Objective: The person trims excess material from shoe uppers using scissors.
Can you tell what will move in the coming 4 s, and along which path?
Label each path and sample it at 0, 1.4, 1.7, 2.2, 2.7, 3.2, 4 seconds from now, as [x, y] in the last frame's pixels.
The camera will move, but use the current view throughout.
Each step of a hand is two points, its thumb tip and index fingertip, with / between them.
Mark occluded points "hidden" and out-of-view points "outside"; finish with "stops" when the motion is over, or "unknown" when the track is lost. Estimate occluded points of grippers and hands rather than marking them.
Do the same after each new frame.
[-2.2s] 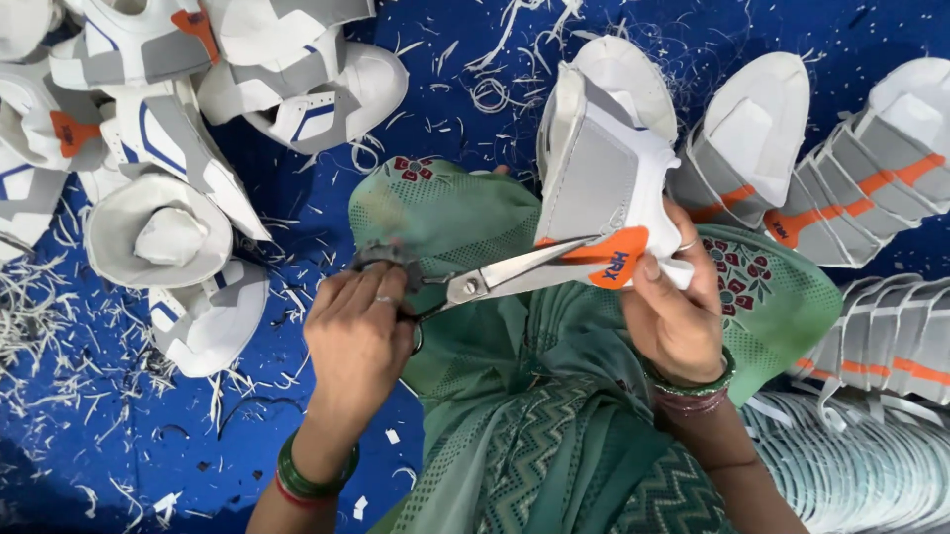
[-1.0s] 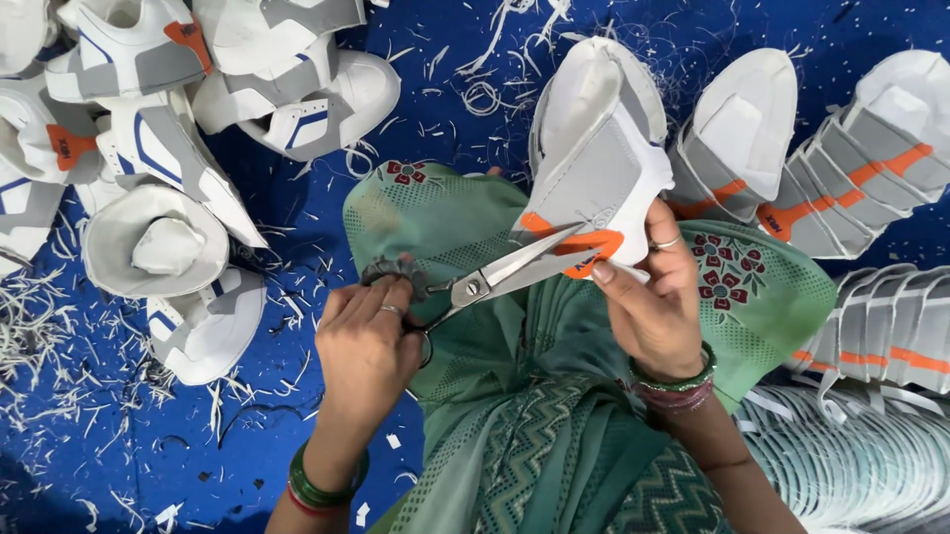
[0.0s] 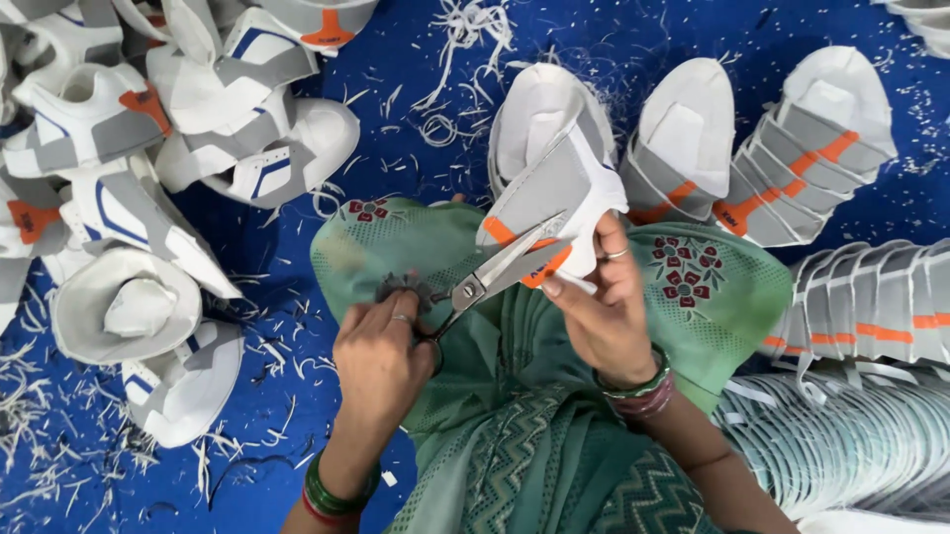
large metal scissors: [469, 291] hidden [434, 310] [460, 308] [455, 307] [444, 316] [434, 304]
white and grey shoe upper: [561, 200] [498, 181] [548, 217] [588, 196] [569, 186] [557, 185] [560, 195]
right hand: [552, 286]/[578, 204] [485, 294]/[492, 243] [569, 286]/[580, 199] [579, 295]/[607, 209] [559, 291]/[585, 212] [554, 296]/[573, 212] [575, 278]/[585, 193]

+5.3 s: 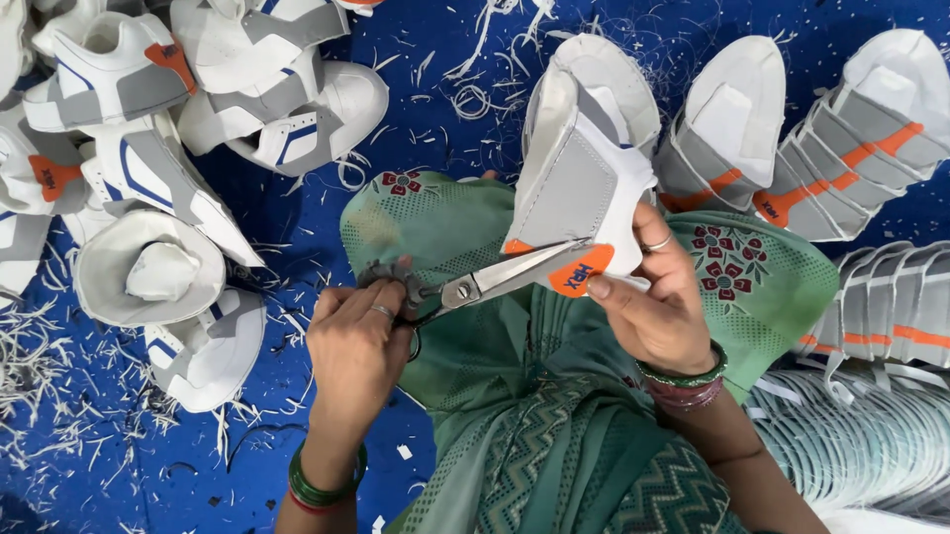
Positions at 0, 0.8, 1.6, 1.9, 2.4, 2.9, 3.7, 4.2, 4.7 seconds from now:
large metal scissors: [462, 291] [482, 290] [489, 290] [492, 283] [369, 275] [374, 182] [390, 239] [389, 190] [459, 197]
white and grey shoe upper: [579, 185] [615, 167] [619, 168] [617, 155] [602, 153] [519, 185] outside outside hidden
left hand: [400, 324]/[403, 292] [429, 332]/[428, 306] [443, 335]/[434, 314] [442, 330]/[439, 309] [452, 318]/[426, 310] [466, 240]/[445, 234] [439, 240]/[426, 238] [446, 219]/[433, 223] [492, 249]/[482, 255]
right hand: [595, 285]/[608, 194] [582, 264]/[629, 189] [578, 263]/[628, 195] [593, 256]/[629, 188] [734, 222]/[714, 197] [655, 255]/[667, 216] outside outside/[947, 342] [757, 155]/[750, 122]

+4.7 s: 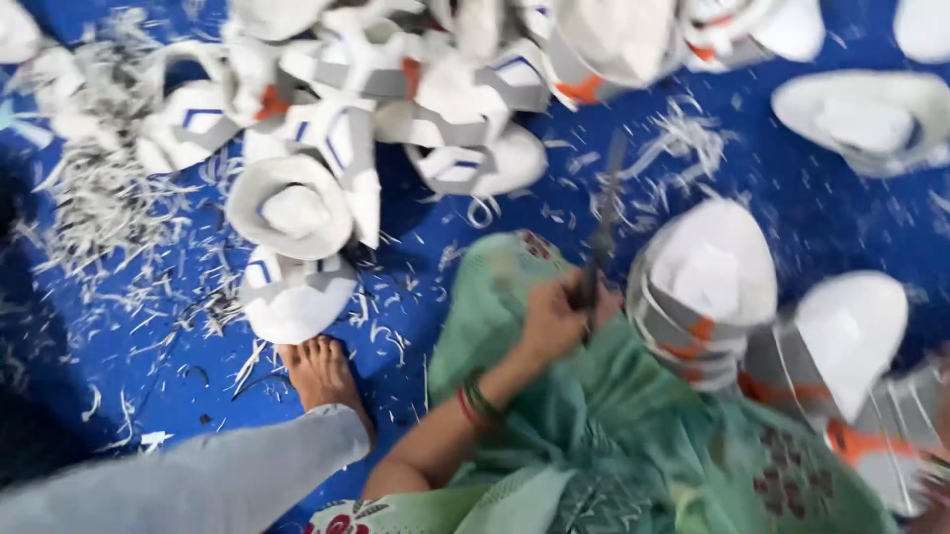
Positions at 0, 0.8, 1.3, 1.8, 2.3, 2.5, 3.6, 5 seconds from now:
large metal scissors: [601, 245] [513, 323] [439, 257] [465, 230] [526, 273] [532, 271] [471, 235] [488, 248]
white and grey shoe upper: [478, 160] [470, 194] [586, 328] [574, 304] [618, 358] [585, 359] [628, 323] [618, 316]
left hand: [608, 300]/[593, 301] [519, 381]/[503, 377] [463, 309]/[489, 288] [522, 326]/[511, 312] [550, 370]/[534, 344] [553, 366]/[535, 347] [511, 320]/[518, 297] [534, 291]/[551, 289]
right hand: [870, 342]/[874, 312] [452, 186]/[468, 167] [578, 374]/[604, 352] [624, 329]/[644, 276] [598, 313]/[610, 285] [609, 257]/[621, 271] [725, 376]/[724, 340] [712, 333]/[694, 311]

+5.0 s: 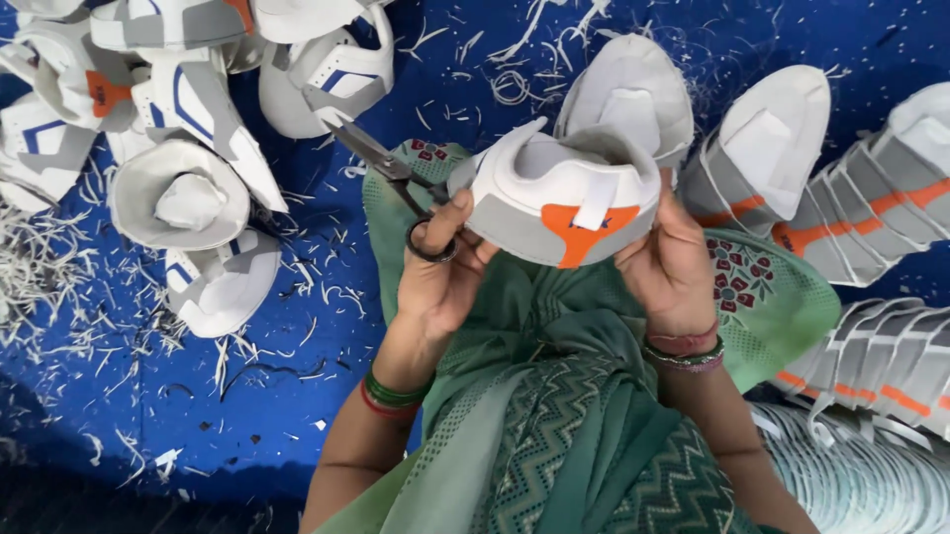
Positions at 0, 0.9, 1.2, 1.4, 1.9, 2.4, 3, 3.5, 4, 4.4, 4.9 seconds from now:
large metal scissors: [392, 168] [346, 157] [356, 150] [362, 137] [368, 132] [401, 127] [415, 113] [400, 146] [259, 161] [316, 271] [298, 168]
white and grey shoe upper: [561, 196] [512, 180] [524, 180] [524, 182] [518, 181] outside outside outside hidden hidden hidden
white and grey shoe upper: [327, 82] [327, 82] [327, 82] [327, 82] [327, 82] [327, 82] [327, 82] [327, 82] [327, 82] [316, 67] [408, 74]
left hand: [457, 198]/[479, 190] [439, 215]/[427, 192] [446, 214]/[434, 188] [446, 208]/[439, 184] [439, 214]/[421, 198] [444, 183]/[434, 192] [456, 176]/[446, 181] [440, 186]/[428, 181] [342, 175]/[338, 188] [388, 294]/[385, 277] [398, 197]/[376, 166]
right hand: [666, 181]/[643, 165] [563, 306]/[544, 283] [573, 310]/[559, 283] [572, 308]/[558, 280] [592, 295]/[589, 275] outside [864, 243]/[898, 227] [907, 184]/[915, 195] [768, 117]/[766, 116] [356, 76]/[346, 30] [460, 165]/[451, 168]

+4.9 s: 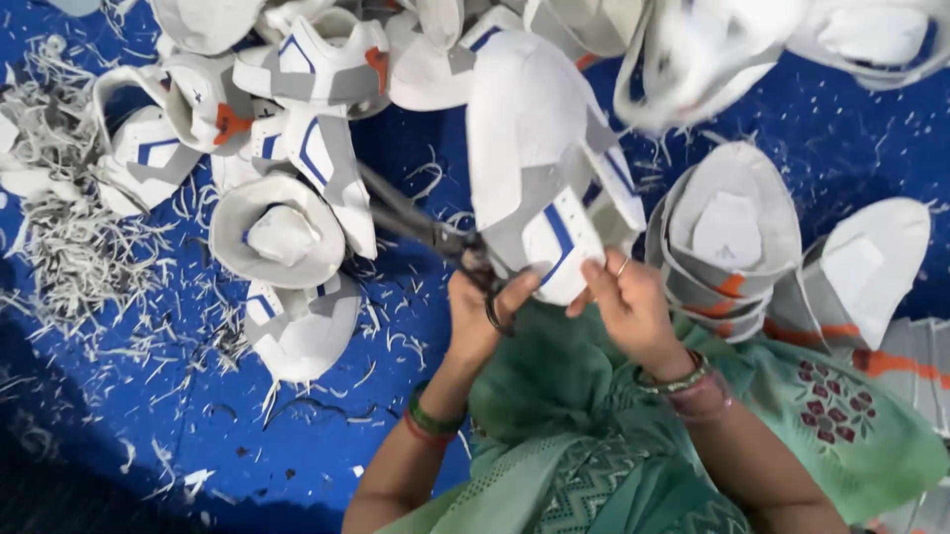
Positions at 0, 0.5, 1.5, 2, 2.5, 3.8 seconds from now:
large metal scissors: [445, 240] [451, 272] [425, 269] [442, 267] [484, 255] [434, 247]
white and grey shoe upper: [546, 171] [562, 221] [622, 241] [637, 254] [625, 290] [712, 257]
left hand: [532, 284]/[511, 249] [558, 335]/[556, 289] [535, 336]/[541, 297] [540, 337]/[549, 300] [520, 301]/[547, 285] [511, 288]/[508, 270]
right hand: [589, 263]/[576, 262] [584, 293]/[596, 275] [714, 306]/[715, 276] [712, 322]/[728, 294] [742, 301]/[703, 278] [698, 338]/[721, 277]

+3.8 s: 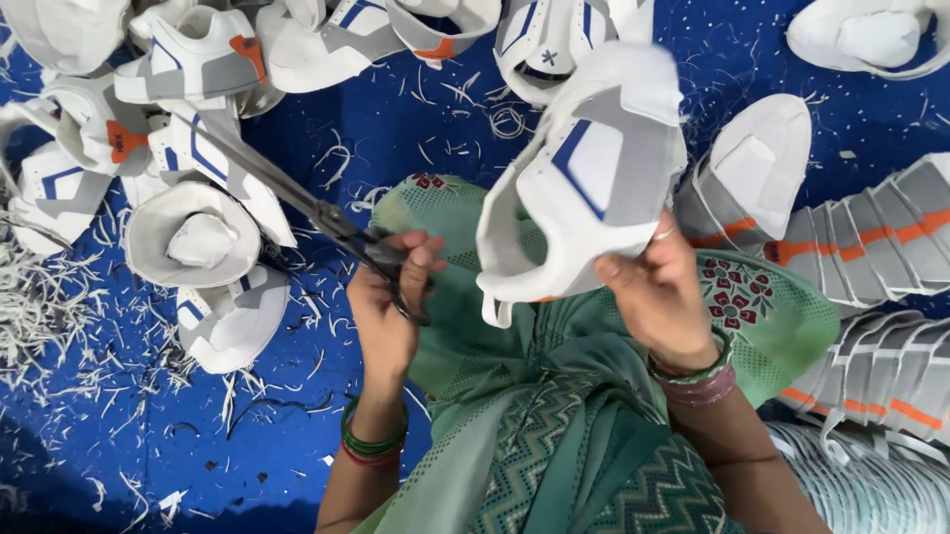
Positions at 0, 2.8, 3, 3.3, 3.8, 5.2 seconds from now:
large metal scissors: [338, 225] hidden [387, 165] [403, 176] [398, 210] [396, 223]
white and grey shoe upper: [586, 178] outside outside outside outside hidden
right hand: [601, 263]/[612, 200] outside outside [844, 388]/[852, 408] [839, 245]/[860, 232] [662, 232]/[657, 218]

